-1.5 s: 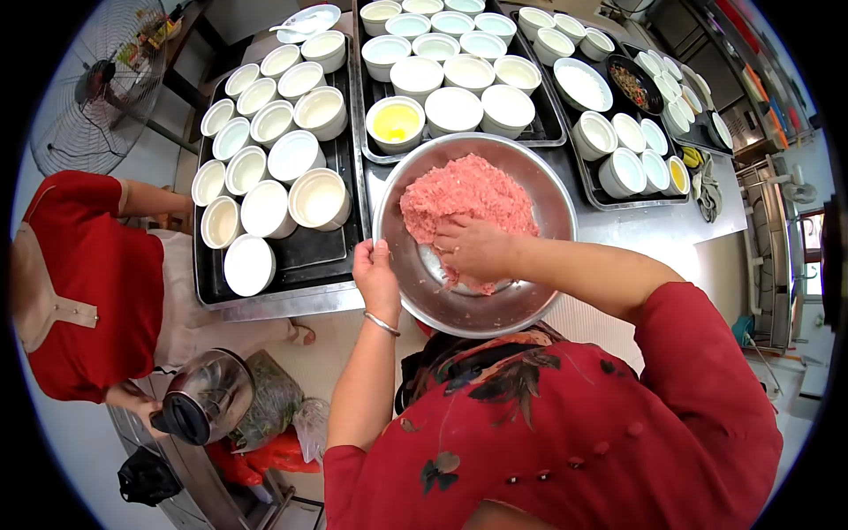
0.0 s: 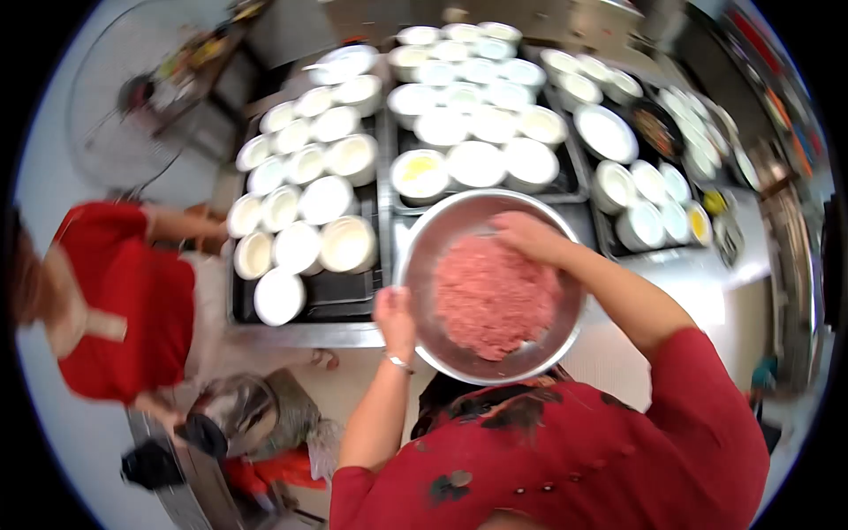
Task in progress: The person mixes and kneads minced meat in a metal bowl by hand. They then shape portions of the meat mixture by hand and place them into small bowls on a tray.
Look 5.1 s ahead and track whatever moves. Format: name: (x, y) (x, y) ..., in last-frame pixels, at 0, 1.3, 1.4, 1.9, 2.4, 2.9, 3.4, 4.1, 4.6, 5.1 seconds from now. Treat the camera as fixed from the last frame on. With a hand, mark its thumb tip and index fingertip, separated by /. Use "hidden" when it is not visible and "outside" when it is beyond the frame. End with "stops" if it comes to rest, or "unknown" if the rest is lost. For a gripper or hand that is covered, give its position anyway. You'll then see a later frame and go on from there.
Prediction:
mound of minced meat: (494, 294) (465, 309) (464, 305) (464, 304) (469, 298) (472, 300) (489, 284) (467, 294) (480, 276) (489, 287)
right hand: (508, 238)/(497, 226) (512, 358)/(498, 361) (502, 348)/(484, 349) (530, 352)/(503, 356) (504, 349)/(488, 351) (530, 345)/(515, 345) (528, 264)/(534, 248) (447, 240)/(456, 238) (441, 316)/(442, 303) (512, 228)/(513, 220)

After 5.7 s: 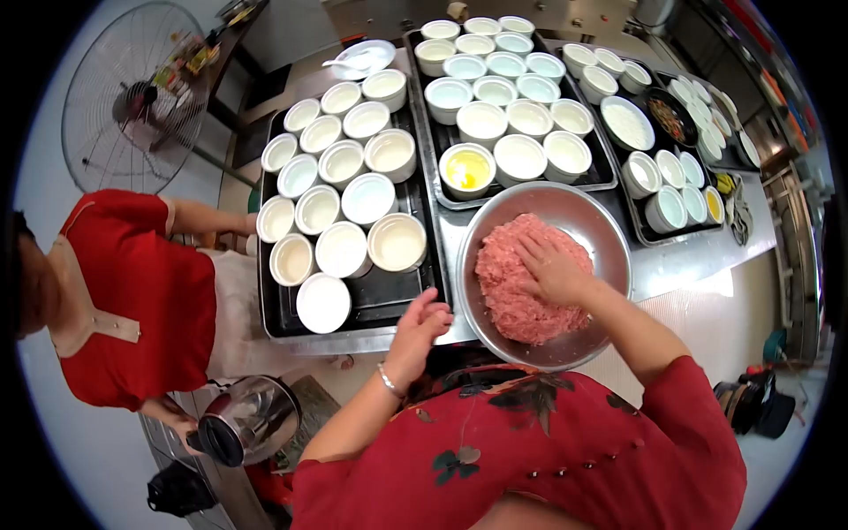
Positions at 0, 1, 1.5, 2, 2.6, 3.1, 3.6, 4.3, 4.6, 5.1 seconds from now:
mound of minced meat: (533, 280) (493, 269) (527, 283) (543, 287) stops
small minced meat portion: hidden hidden hidden (553, 260) (514, 269) (518, 266) (526, 274) (529, 269) (530, 267) (533, 263)
left hand: (435, 311)/(434, 294) (379, 218)/(429, 216) (451, 224)/(478, 233) (471, 225)/(489, 234) (516, 230)/(545, 249) (515, 232)/(534, 239) (525, 265)/(539, 267) (565, 278)/(584, 244) (521, 225)/(552, 234) (531, 240)/(547, 226)
right hand: (523, 279)/(518, 244) (384, 294)/(380, 246) (523, 220)/(534, 220) (553, 276)/(548, 266) (523, 294)/(520, 265) (523, 282)/(526, 252) (525, 283)/(529, 270) (572, 249)/(553, 235) (538, 255)/(539, 228) (553, 242)/(539, 231)

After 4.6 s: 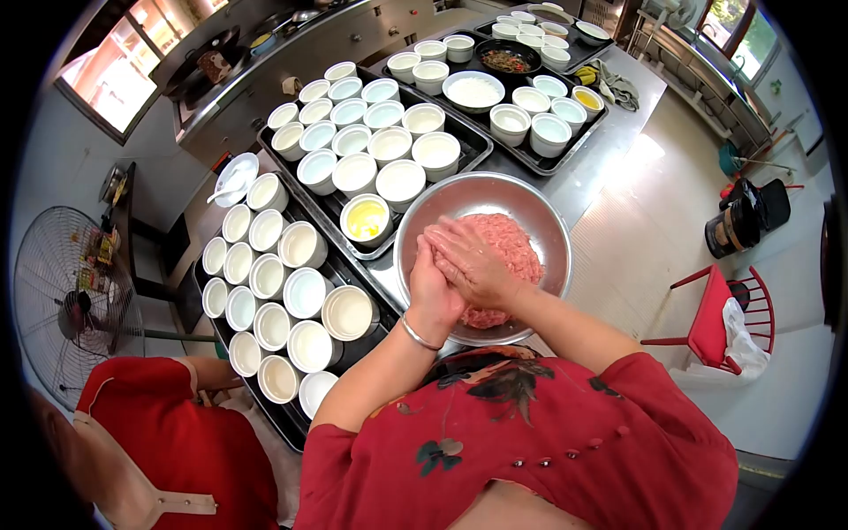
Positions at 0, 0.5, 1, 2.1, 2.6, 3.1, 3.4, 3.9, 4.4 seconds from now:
small minced meat portion: (457, 261) (456, 257) (446, 261) (432, 273) (398, 295) (368, 313) (353, 323) stops
left hand: (425, 235)/(454, 225) (439, 242)/(446, 221) (431, 243)/(440, 228) (404, 251)/(435, 242) (337, 300)/(342, 298) (367, 306)/(367, 295) (400, 283)/(403, 274) (436, 246)/(465, 245) (452, 265)/(470, 256)
right hand: (450, 249)/(439, 227) (459, 230)/(442, 230) (453, 235)/(441, 243) (442, 250)/(429, 265) (471, 192)/(463, 191) (441, 288)/(436, 266) (461, 285)/(452, 276) (460, 285)/(454, 259) (462, 278)/(455, 262)

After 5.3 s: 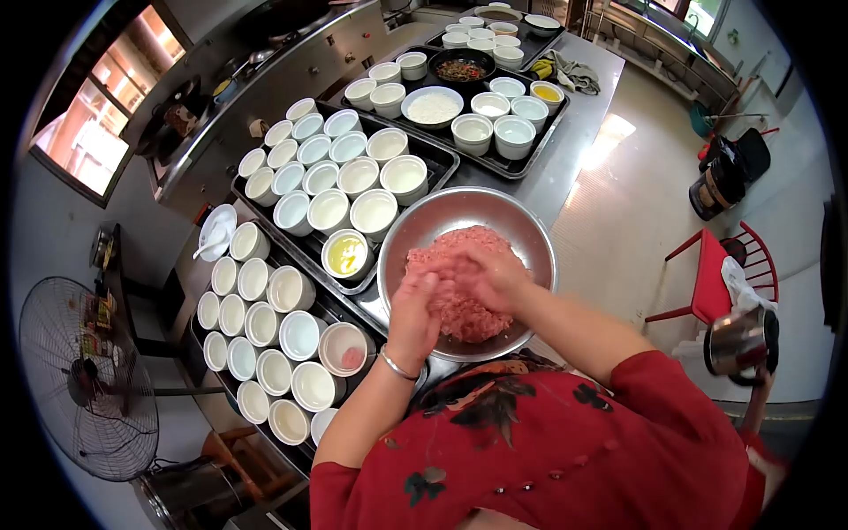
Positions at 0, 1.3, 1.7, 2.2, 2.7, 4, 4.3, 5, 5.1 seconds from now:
small minced meat portion: (448, 278) (437, 277) hidden hidden hidden (305, 331) stops
left hand: (427, 276)/(442, 265) (396, 272)/(434, 258) (386, 274)/(435, 263) (392, 280)/(436, 274) (388, 299)/(420, 291) (377, 294)/(396, 289) (397, 279)/(416, 286) (380, 279)/(413, 272) (380, 280)/(414, 269)
right hand: (467, 252)/(454, 256) (440, 256)/(424, 257) (437, 275)/(430, 268) (423, 291)/(415, 284) (416, 322)/(407, 313) (420, 301)/(416, 288) (427, 318)/(414, 300) (409, 294)/(399, 287) (410, 312)/(397, 296)

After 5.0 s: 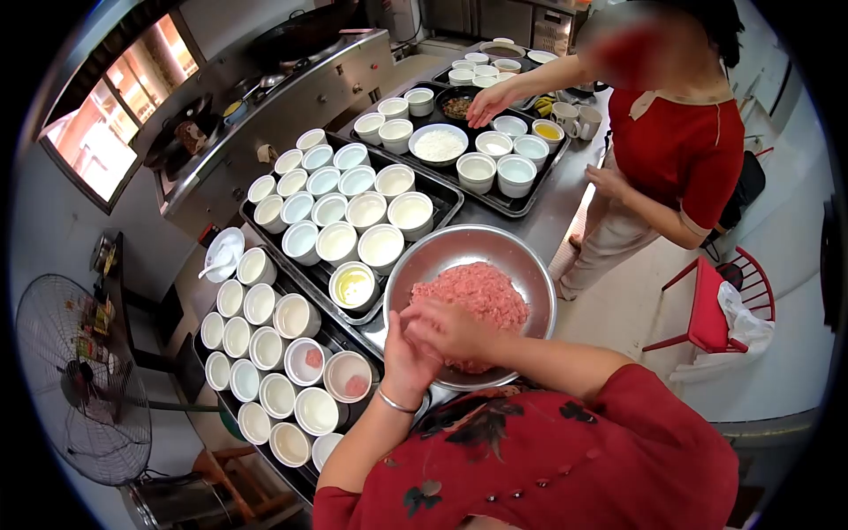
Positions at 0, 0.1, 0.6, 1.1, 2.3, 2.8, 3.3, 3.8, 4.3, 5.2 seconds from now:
small minced meat portion: hidden hidden hidden hidden hidden (415, 330) (421, 332) (427, 334) (434, 336) (285, 330)
left hand: (389, 311)/(421, 306) (389, 313)/(422, 304) (459, 315)/(446, 284) (413, 310)/(422, 289) (341, 301)/(340, 294) (400, 307)/(431, 304) (450, 318)/(449, 306) (403, 312)/(432, 307) (416, 314)/(428, 296) (286, 323)/(291, 324)
right hand: (418, 327)/(408, 320) (417, 344)/(406, 328) (446, 294)/(426, 295) (439, 293)/(424, 305) (427, 342)/(420, 327) (425, 342)/(419, 325) (445, 303)/(434, 312) (431, 339)/(425, 330) (436, 305)/(424, 309) (452, 303)/(447, 286)

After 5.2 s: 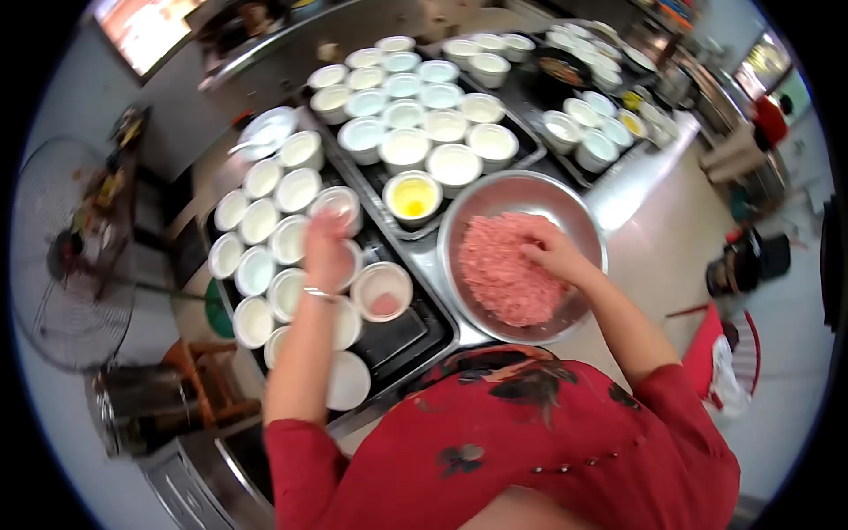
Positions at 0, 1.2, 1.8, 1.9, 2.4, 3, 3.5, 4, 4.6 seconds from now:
small minced meat portion: (330, 221) (291, 246) stops
small minced meat portion: hidden hidden (526, 274) (521, 277) (514, 274) (505, 270) (507, 269) (509, 268) (514, 275)
left hand: (331, 215)/(336, 217) (494, 256)/(503, 257) (511, 248)/(532, 248) (504, 244)/(525, 244) (536, 260)/(541, 246) (503, 244)/(513, 242) (472, 242)/(508, 243) (485, 239)/(515, 244) (490, 237)/(516, 238)
right hand: (523, 245)/(519, 227) (536, 285)/(529, 270) (534, 291)/(531, 247) (534, 296)/(535, 250) (540, 282)/(535, 256) (536, 261)/(531, 247) (495, 280)/(489, 257) (514, 243)/(499, 241) (508, 243)/(493, 248)

